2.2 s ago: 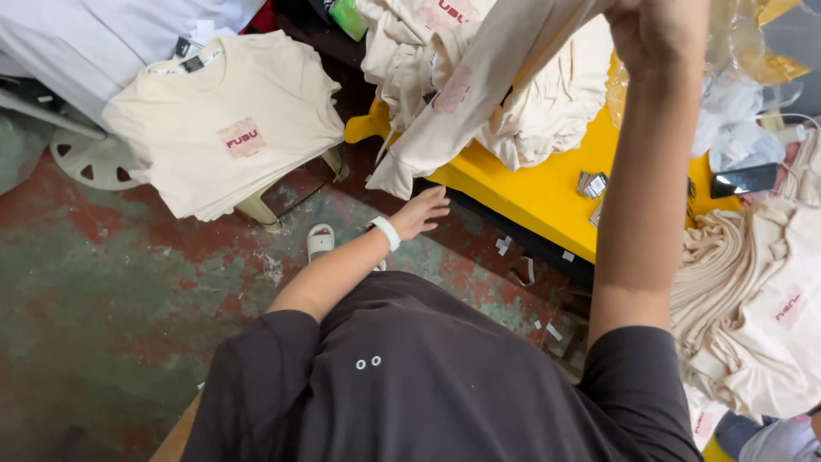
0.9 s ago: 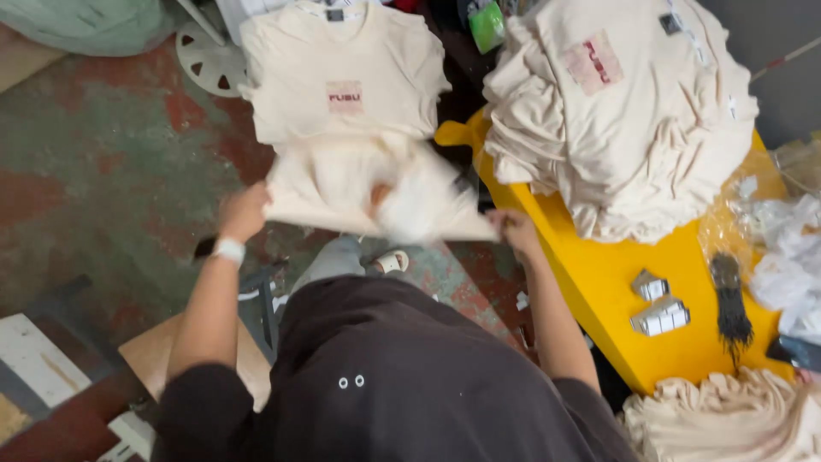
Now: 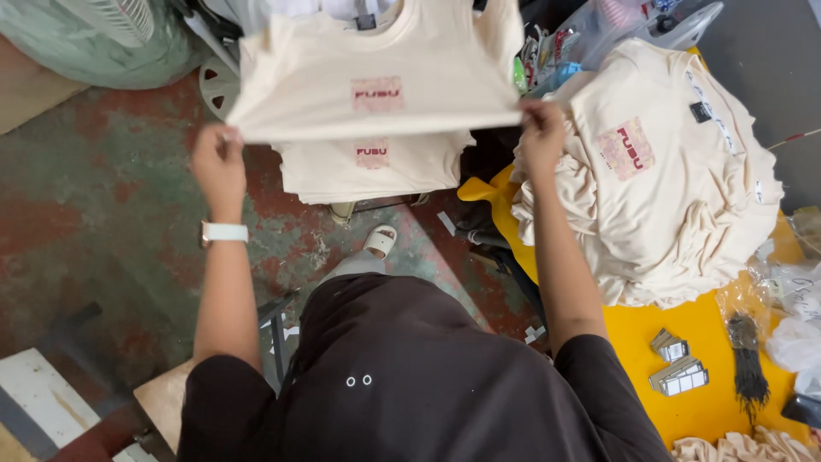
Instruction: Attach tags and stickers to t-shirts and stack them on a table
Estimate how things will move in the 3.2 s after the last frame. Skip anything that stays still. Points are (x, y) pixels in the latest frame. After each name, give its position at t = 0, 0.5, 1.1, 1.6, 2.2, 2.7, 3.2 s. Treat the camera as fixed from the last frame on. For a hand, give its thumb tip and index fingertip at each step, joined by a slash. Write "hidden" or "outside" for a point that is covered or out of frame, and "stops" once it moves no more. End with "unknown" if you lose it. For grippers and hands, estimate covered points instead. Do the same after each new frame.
cream FUBU t-shirt: (378, 77) (371, 134) (384, 127) (375, 125) (399, 113) (403, 119) (403, 119)
cream FUBU t-shirt: (667, 154) (667, 154) (667, 154) (667, 154) (667, 154) (649, 158) (657, 174)
left hand: (235, 138)/(236, 135) (321, 161)/(290, 134) (393, 153)/(404, 147) (447, 110)/(450, 84) (447, 91)/(454, 76) (591, 75)/(578, 76) (599, 67)/(601, 76)
right hand: (527, 120)/(522, 107) (456, 259)/(436, 246) (451, 198)/(474, 189) (471, 149)/(478, 147) (456, 207)/(453, 199) (651, 263)/(656, 274) (778, 304)/(785, 314)

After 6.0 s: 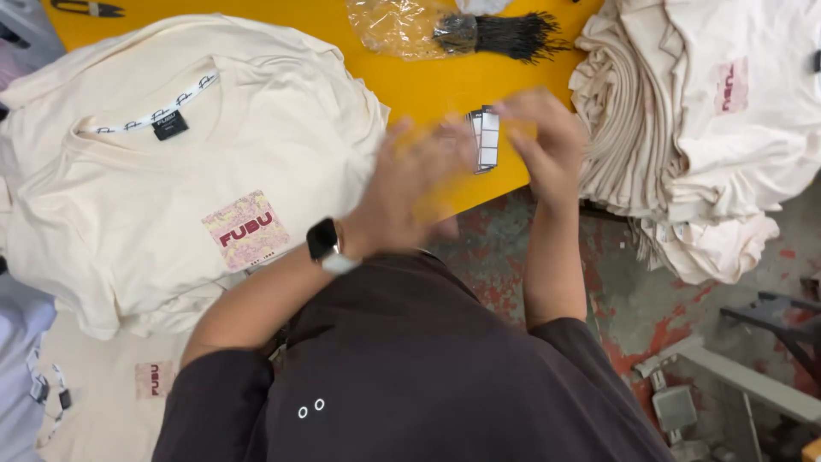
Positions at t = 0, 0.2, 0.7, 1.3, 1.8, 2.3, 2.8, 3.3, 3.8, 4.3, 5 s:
small barcode tag: hidden (448, 145) (435, 147) (423, 148) (453, 133) (476, 141) (423, 117) (420, 125) (394, 139) (363, 146) (391, 119)
long black-and-white hang tag: hidden (485, 144) (485, 144) (493, 147) (471, 144) (476, 167) (417, 138) (413, 138) (387, 165) (359, 171) (386, 142)
thin black tag string: hidden hidden hidden hidden hidden hidden (527, 49) (558, 25) outside hidden hidden
left hand: (457, 252)/(490, 193) (428, 155)/(428, 147) (438, 128)/(437, 133) (432, 134)/(433, 126) (447, 136)/(443, 121) (469, 138)/(464, 133) (419, 119)/(420, 89) (416, 125)/(418, 110) (387, 144)/(390, 113) (358, 147)/(360, 120) (387, 118)/(389, 93)
right hand: (515, 145)/(510, 138) (467, 136)/(464, 125) (457, 145)/(464, 123) (492, 119)/(495, 111) (498, 114)/(496, 95) (494, 125)/(494, 96) (526, 45)/(530, 39) outside/(564, 1) outside outside outside

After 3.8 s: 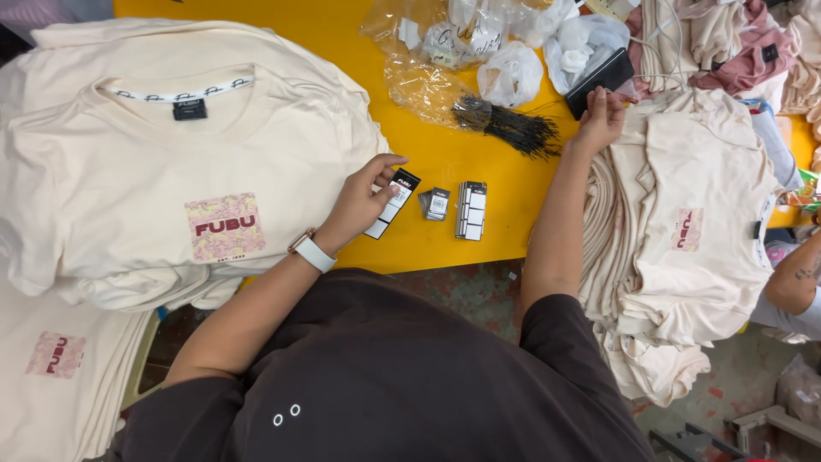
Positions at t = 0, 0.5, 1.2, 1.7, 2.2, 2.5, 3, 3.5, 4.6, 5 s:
small barcode tag: (402, 186) (374, 183) (403, 170) (464, 164) (472, 169) (474, 176) (483, 145) (482, 162) (341, 208) (275, 201)
long black-and-white hang tag: (389, 207) (364, 203) (393, 188) (455, 179) (462, 184) (464, 192) (475, 166) (476, 179) hidden hidden
thin black tag string: (571, 103) hidden hidden hidden hidden hidden (524, 138) (506, 158) (343, 203) (216, 183)
left hand: (394, 188)/(405, 163) (367, 183)/(377, 161) (401, 166)/(410, 147) (465, 159)/(474, 142) (474, 165)/(483, 146) (477, 171)/(486, 154) (487, 142)/(492, 122) (485, 160)/(496, 141) (317, 216)/(334, 217) (164, 250)/(181, 245)
right hand: (601, 89)/(608, 92) (623, 98)/(628, 102) (621, 102)/(620, 106) (574, 102)/(574, 105) (575, 90)/(579, 87) (570, 93)/(571, 89) (529, 134)/(531, 134) (509, 157)/(508, 160) (344, 205)/(337, 196) (218, 176)/(223, 168)

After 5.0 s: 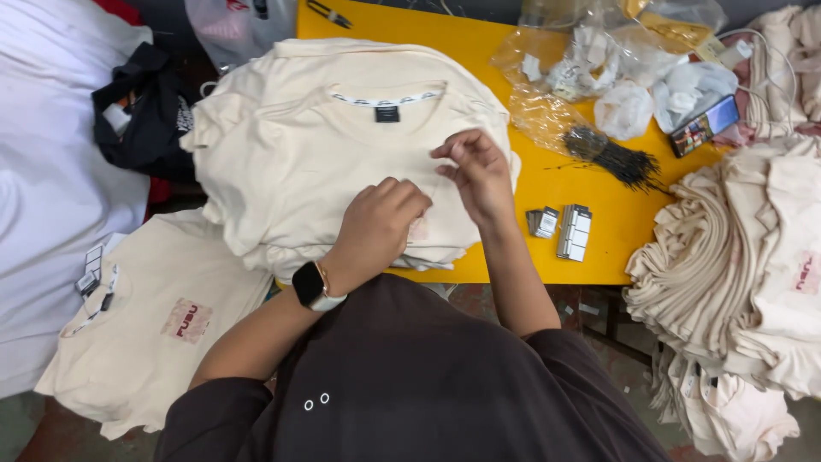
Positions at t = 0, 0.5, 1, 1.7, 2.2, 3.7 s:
small barcode tag: (477, 180) (402, 172) (402, 172) (402, 172) (418, 166) (373, 151)
long black-and-white hang tag: hidden (385, 195) (385, 195) (385, 195) (409, 180) (365, 176)
thin black tag string: (444, 157) (407, 113) (406, 117) (400, 110) (403, 114) (357, 118)
left hand: (418, 205)/(427, 203) (382, 131)/(383, 114) (385, 119)/(382, 119) (386, 123)/(383, 119) (407, 208)/(438, 193) (347, 121)/(351, 123)
right hand: (450, 150)/(451, 145) (416, 117)/(411, 104) (412, 119)/(410, 103) (405, 123)/(407, 99) (400, 122)/(402, 101) (360, 103)/(351, 105)

